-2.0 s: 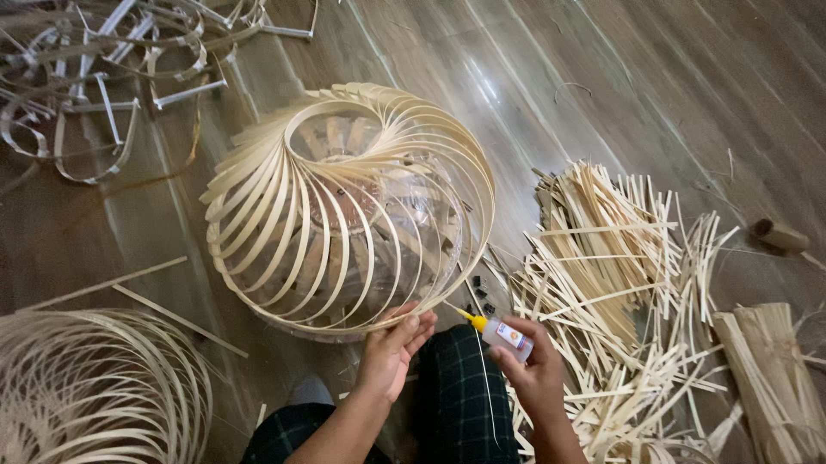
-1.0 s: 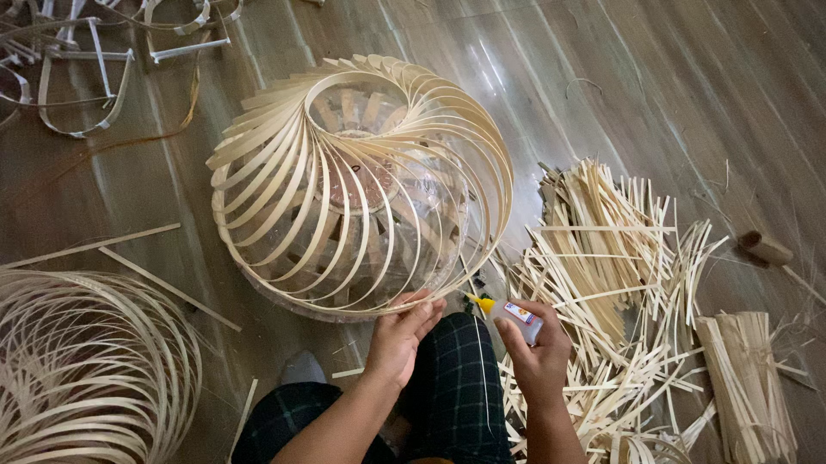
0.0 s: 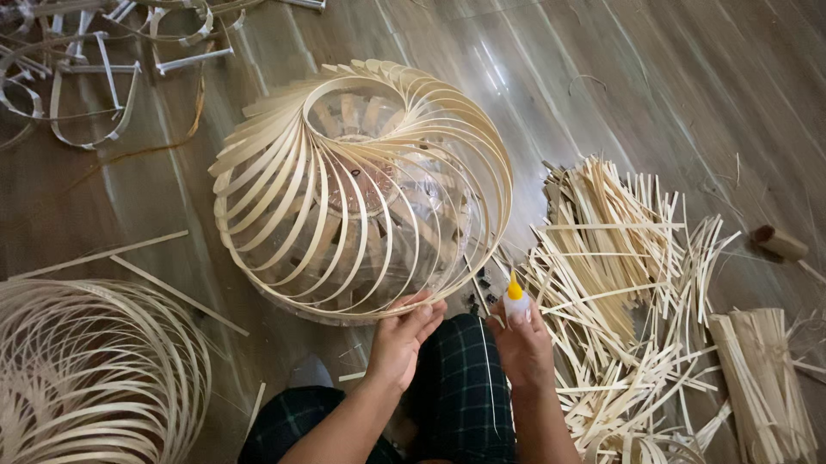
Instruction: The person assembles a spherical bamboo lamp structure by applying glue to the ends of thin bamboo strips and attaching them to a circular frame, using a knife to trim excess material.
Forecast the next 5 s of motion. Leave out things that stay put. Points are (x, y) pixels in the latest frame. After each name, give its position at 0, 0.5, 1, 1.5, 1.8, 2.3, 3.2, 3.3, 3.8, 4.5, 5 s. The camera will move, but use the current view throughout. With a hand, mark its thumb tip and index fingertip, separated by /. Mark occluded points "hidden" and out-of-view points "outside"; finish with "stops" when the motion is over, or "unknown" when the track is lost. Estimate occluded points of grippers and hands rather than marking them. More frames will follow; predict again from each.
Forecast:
glue bottle with yellow nozzle: (516, 303) (502, 290) (504, 282) (505, 276) (498, 277) (491, 274) (496, 266) (494, 267) (502, 283) (503, 326) (504, 323)
left hand: (425, 308)/(430, 294) (422, 307)/(428, 295) (422, 307)/(427, 295) (408, 307)/(413, 296) (413, 308)/(416, 297) (415, 309)/(418, 296) (408, 305)/(412, 291) stops
right hand: (517, 316)/(513, 292) (505, 296)/(494, 273) (503, 284)/(490, 258) (512, 279)/(489, 263) (484, 276)/(488, 270) (467, 269)/(479, 267) (470, 264)/(483, 263) (468, 264)/(481, 262) (482, 289)/(486, 277) (484, 331)/(497, 310) (484, 323)/(497, 307)

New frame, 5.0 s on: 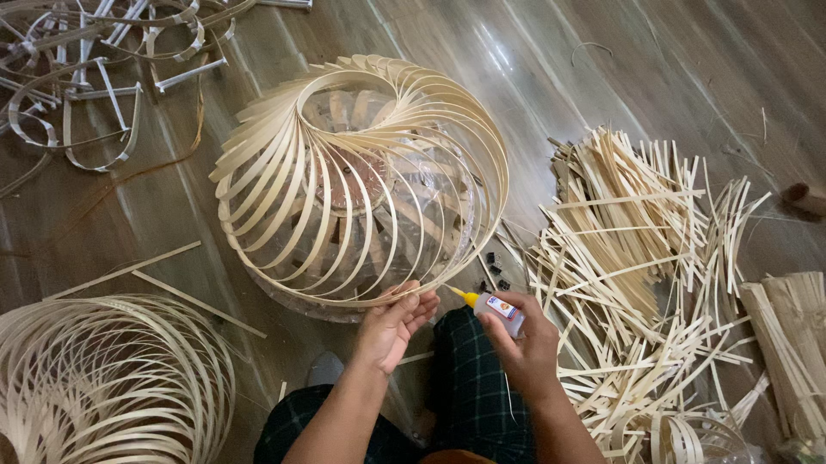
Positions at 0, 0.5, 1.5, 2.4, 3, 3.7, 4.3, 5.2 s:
spiral bamboo lamp frame: (360, 180) (359, 179) (372, 196) (367, 179) (363, 182) (365, 175) (365, 173) (374, 171)
glue bottle with yellow nozzle: (497, 312) (521, 304) hidden (528, 348) stops
left hand: (413, 297)/(417, 286) (411, 295)/(415, 284) (404, 305)/(409, 293) (399, 302)/(405, 290) (407, 298)/(411, 286) (400, 297)/(402, 279) (391, 291)/(399, 280) (385, 293)/(385, 277)
right hand: (484, 313)/(497, 296) (517, 306)/(518, 292) (525, 310)/(540, 304) (520, 348)/(541, 347) (444, 285)/(431, 272) (452, 272)/(441, 267) (454, 270)/(442, 255) (463, 265)/(456, 244)

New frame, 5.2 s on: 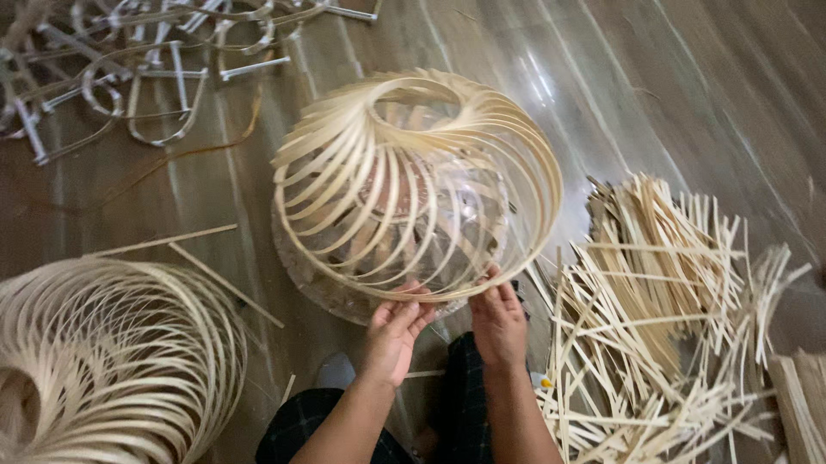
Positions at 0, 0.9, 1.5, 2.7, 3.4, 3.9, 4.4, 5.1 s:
left hand: (413, 304)/(414, 288) (395, 301)/(397, 291) (392, 302)/(397, 291) (396, 305)/(400, 295) (408, 304)/(411, 294) (402, 292)/(408, 287) (379, 271)/(380, 269) (358, 240)/(351, 233)
right hand: (490, 287)/(486, 266) (498, 278)/(493, 252) (498, 274)/(490, 249) (512, 261)/(495, 251) (493, 272)/(491, 255) (488, 283)/(484, 266) (501, 270)/(491, 265) (524, 272)/(507, 262)

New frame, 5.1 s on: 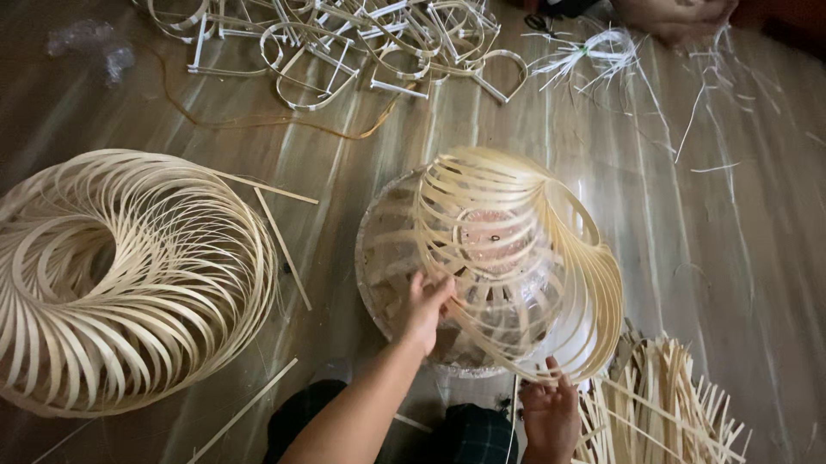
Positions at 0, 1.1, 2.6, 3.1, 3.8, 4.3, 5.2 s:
spiral bamboo lamp frame: (519, 264) (518, 296) (516, 300) (486, 256) (524, 286) (564, 297) (560, 297)
left hand: (452, 278)/(437, 268) (408, 279)/(405, 282) (428, 342)/(438, 330) (482, 391)/(487, 378) (496, 407)/(500, 403) (499, 397)/(503, 389) (489, 395)/(493, 389)
right hand: (566, 380)/(549, 363) (608, 409)/(585, 387) (619, 381)/(593, 363) (570, 428)/(528, 408) (548, 427)/(533, 410) (583, 424)/(598, 421) (576, 425)/(587, 423)

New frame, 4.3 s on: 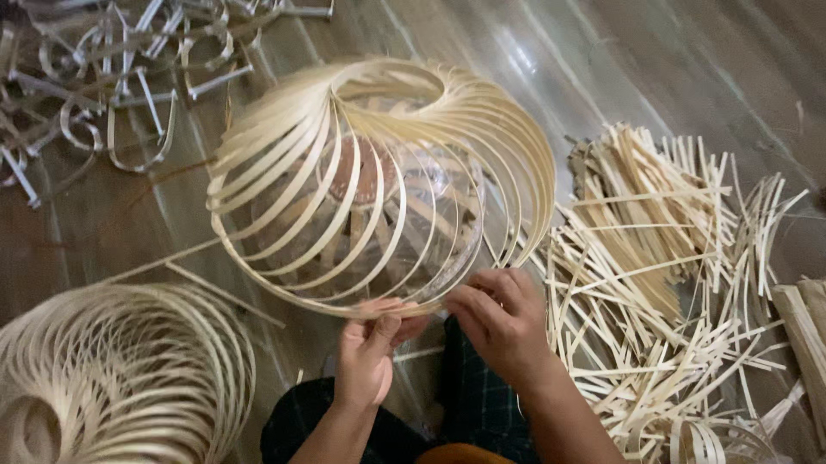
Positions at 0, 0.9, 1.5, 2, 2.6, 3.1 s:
right hand: (452, 297)/(455, 289) (443, 304)/(449, 296) (443, 299)/(447, 289) (471, 292)/(482, 273) (457, 323)/(458, 294) (477, 289)/(467, 269)

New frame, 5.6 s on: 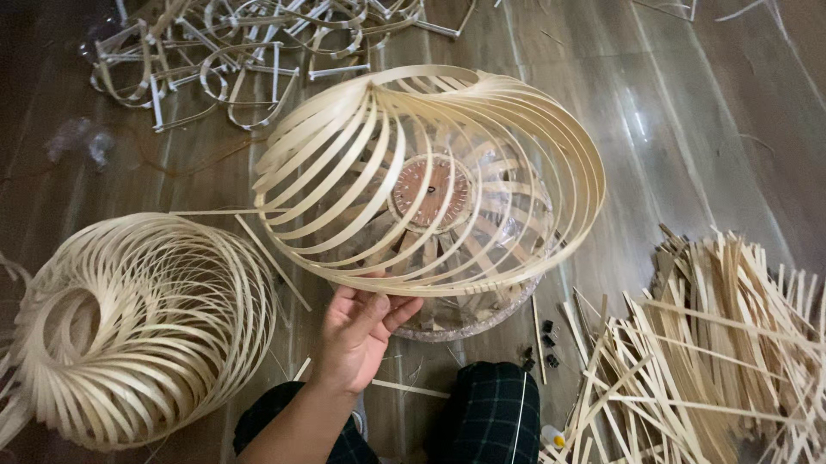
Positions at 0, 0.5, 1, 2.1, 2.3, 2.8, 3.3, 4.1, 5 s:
spiral bamboo lamp frame: (429, 180) (425, 190) (416, 189) (447, 225) (419, 196) (413, 183) (383, 177) (383, 176) (369, 168)
knife with dark handle: hidden hidden hidden hidden hidden hidden (532, 383) (540, 349) (518, 341)
left hand: (380, 299)/(382, 274) (397, 310)/(396, 283) (369, 308)/(381, 293) (356, 306)/(362, 282) (354, 312)/(354, 284) (391, 293)/(388, 267) (381, 298)/(387, 277) (379, 298)/(385, 285) (378, 304)/(382, 290)

